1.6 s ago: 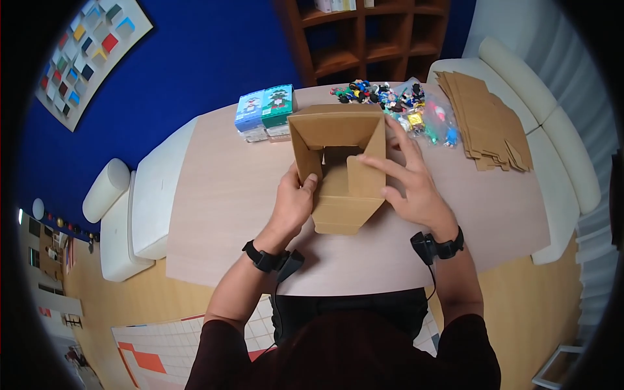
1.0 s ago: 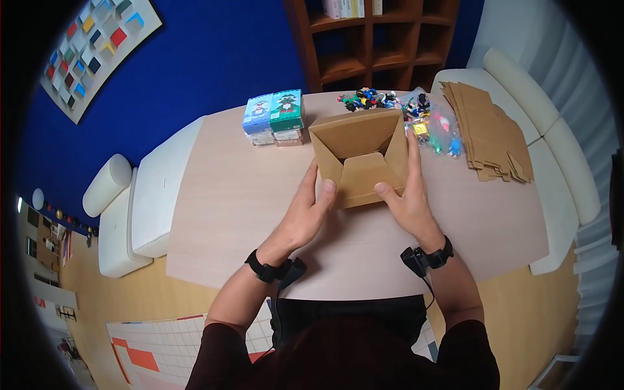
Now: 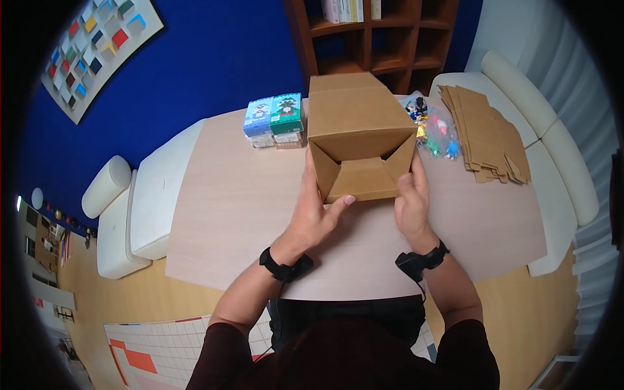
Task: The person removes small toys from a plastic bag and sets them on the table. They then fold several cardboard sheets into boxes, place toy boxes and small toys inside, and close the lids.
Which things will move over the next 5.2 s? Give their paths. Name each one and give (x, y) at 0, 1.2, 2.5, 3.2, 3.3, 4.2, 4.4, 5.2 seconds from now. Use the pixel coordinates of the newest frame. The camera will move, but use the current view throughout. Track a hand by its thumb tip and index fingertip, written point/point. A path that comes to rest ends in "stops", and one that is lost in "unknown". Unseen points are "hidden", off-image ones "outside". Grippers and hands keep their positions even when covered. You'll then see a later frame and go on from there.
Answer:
brown cardboard box: (362, 141) (371, 148) (306, 201) (293, 196) (295, 196) (303, 197) (299, 197) (304, 201)
green toy box: (286, 112) (286, 112) (286, 112) (284, 118) (283, 117) (309, 195) (307, 199) (324, 209)
left hand: (349, 198)/(319, 144) (328, 182)/(334, 174) (314, 209)/(305, 206) (300, 235)/(289, 227) (301, 236)/(293, 227) (275, 236)/(286, 233) (260, 224)/(274, 219) (270, 199)/(254, 173)
right hand: (406, 169)/(405, 138) (402, 182)/(414, 139) (364, 120)/(358, 88) (299, 136)/(272, 102) (296, 134)/(270, 98) (311, 227)/(312, 169) (306, 224)/(313, 173) (327, 182)/(318, 156)

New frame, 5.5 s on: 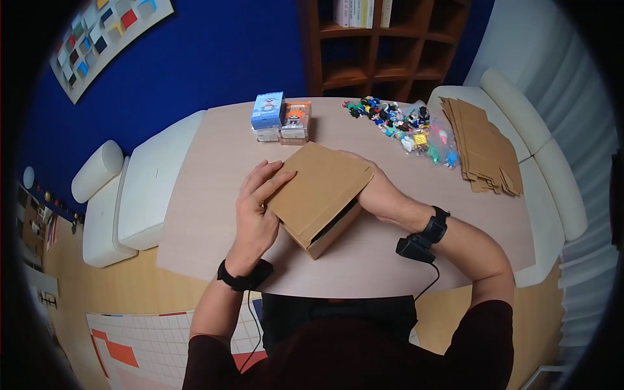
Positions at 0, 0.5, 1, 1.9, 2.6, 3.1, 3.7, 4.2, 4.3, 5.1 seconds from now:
brown cardboard box: (320, 198) (314, 194) (307, 192) (221, 174) (208, 122) stops
left hand: (272, 197)/(290, 170) (308, 229)/(296, 180) (301, 233)/(318, 201) (256, 182)/(242, 149) (218, 124)/(211, 101) (219, 112)/(204, 94) (305, 141)/(307, 128) (320, 157)/(332, 152) (321, 158)/(333, 154) (327, 163)/(339, 158)
right hand: (338, 175)/(324, 157) (339, 186)/(329, 148) (352, 204)/(334, 178) (311, 218)/(300, 174) (445, 166)/(443, 158) (481, 172)/(500, 175) (489, 175)/(498, 182) (491, 174)/(497, 178) (492, 175)/(499, 179) (477, 169)/(489, 167)

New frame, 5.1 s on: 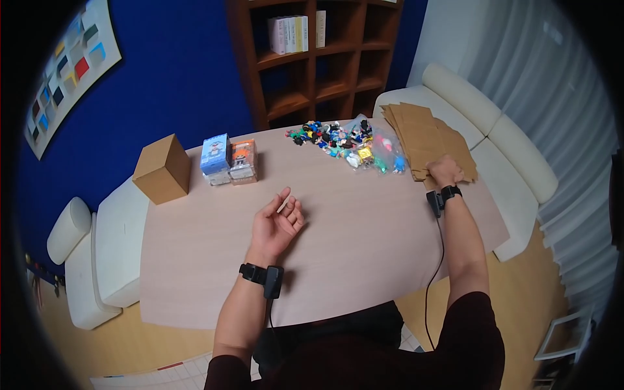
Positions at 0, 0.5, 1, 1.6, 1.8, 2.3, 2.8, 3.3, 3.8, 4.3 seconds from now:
brown foldable cardboard box: (435, 141) (432, 142) (427, 135) (308, 150) (297, 144) (313, 136) (311, 136) (289, 124) (286, 109) (289, 102)
left hand: (277, 196)/(287, 189) (279, 201)/(291, 191) (317, 199)/(313, 175) (298, 171)/(252, 132) (293, 167)/(247, 127) (270, 172)/(277, 130) (273, 182)/(290, 148) (250, 186)/(277, 139) (257, 176)/(262, 132) (269, 163)/(267, 133)
right hand: (428, 167)/(439, 162) (431, 165)/(443, 157) (450, 122)/(447, 114) (340, 152)/(334, 150) (327, 147)/(319, 144) (351, 136)/(344, 125) (353, 148)/(361, 111) (336, 149)/(352, 108) (351, 141)/(352, 134) (350, 142)/(349, 120)

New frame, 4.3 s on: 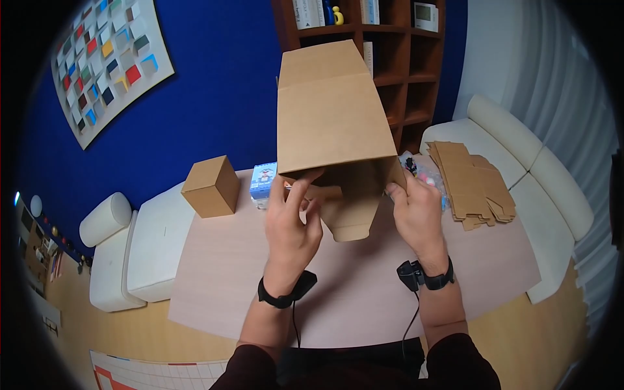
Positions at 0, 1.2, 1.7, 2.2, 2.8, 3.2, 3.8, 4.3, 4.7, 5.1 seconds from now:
brown foldable cardboard box: (337, 144) (319, 159) (349, 161) (360, 151) (365, 150) (338, 143) (343, 148) (351, 154) (344, 155) (338, 155)
left hand: (316, 200)/(316, 173) (281, 190)/(249, 157) (301, 209)/(274, 161) (307, 221)/(330, 186) (318, 240)/(334, 171) (327, 214)/(298, 191) (320, 212)/(274, 172) (342, 220)/(282, 167) (331, 214)/(273, 168) (304, 203)/(269, 168)
right hand: (391, 185)/(392, 165) (416, 184)/(377, 151) (374, 189)/(389, 162) (393, 186)/(402, 168) (400, 184)/(410, 149) (391, 199)/(404, 142) (371, 197)/(400, 161) (379, 190)/(411, 155) (387, 195)/(413, 157) (368, 210)/(403, 164)

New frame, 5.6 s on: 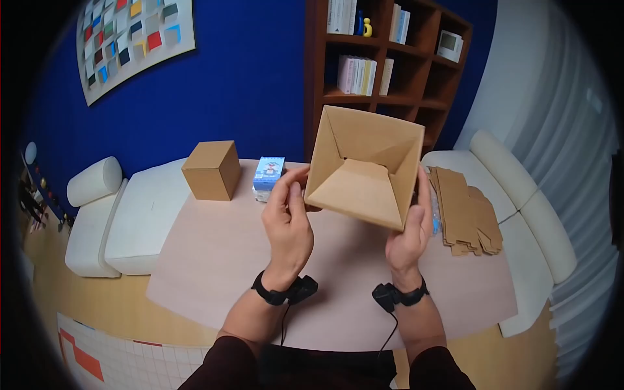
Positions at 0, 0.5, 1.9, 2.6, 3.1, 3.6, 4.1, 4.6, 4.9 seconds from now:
brown foldable cardboard box: (366, 167) (345, 165) (390, 207) (401, 229) (402, 233) (384, 245) (379, 246) (361, 246) (351, 253)
left hand: (297, 182)/(309, 168) (289, 177)/(293, 167) (318, 193)/(324, 201) (356, 230)/(344, 188) (351, 228)/(340, 187) (346, 221)/(361, 219) (332, 232)/(342, 238) (341, 243)/(352, 225) (372, 252)/(380, 239)
right hand: (424, 204)/(421, 167) (364, 240)/(363, 204) (433, 211)/(415, 204) (399, 216)/(382, 206) (390, 225)/(375, 215) (376, 240)/(363, 228) (370, 269)/(361, 262) (366, 283)/(360, 275) (360, 268)/(370, 269)

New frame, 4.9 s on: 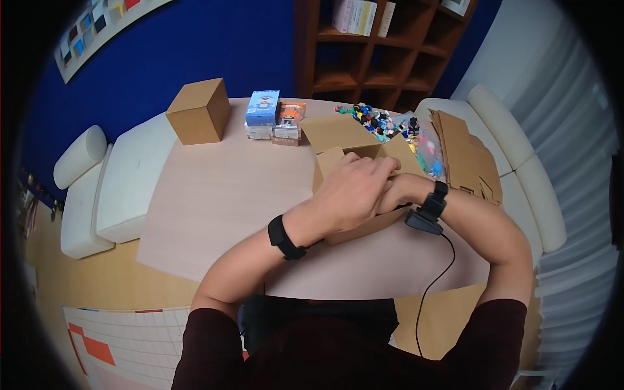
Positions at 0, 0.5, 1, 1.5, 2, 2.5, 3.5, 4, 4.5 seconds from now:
brown foldable cardboard box: (359, 190) (364, 188) (358, 193) (369, 184) (367, 190) (373, 185) (367, 195) (367, 194) (374, 197)
orange toy box: (289, 120) (289, 120) (289, 120) (289, 120) (285, 122) (315, 101) (367, 202) stops
left hand: (385, 188)/(394, 174) (358, 192)/(369, 168) (362, 239)/(341, 205) (352, 233)/(340, 207) (348, 233)/(341, 204) (350, 229)/(338, 210) (295, 174)/(302, 157) (329, 164)/(335, 159) (351, 164)/(339, 128)
right hand: (367, 207)/(376, 208) (396, 183)/(399, 154) (388, 209)/(402, 221) (299, 133)/(293, 97) (294, 142)/(283, 100) (327, 120)/(319, 80) (421, 157)/(408, 135) (409, 178)/(399, 169) (398, 177)/(397, 146)

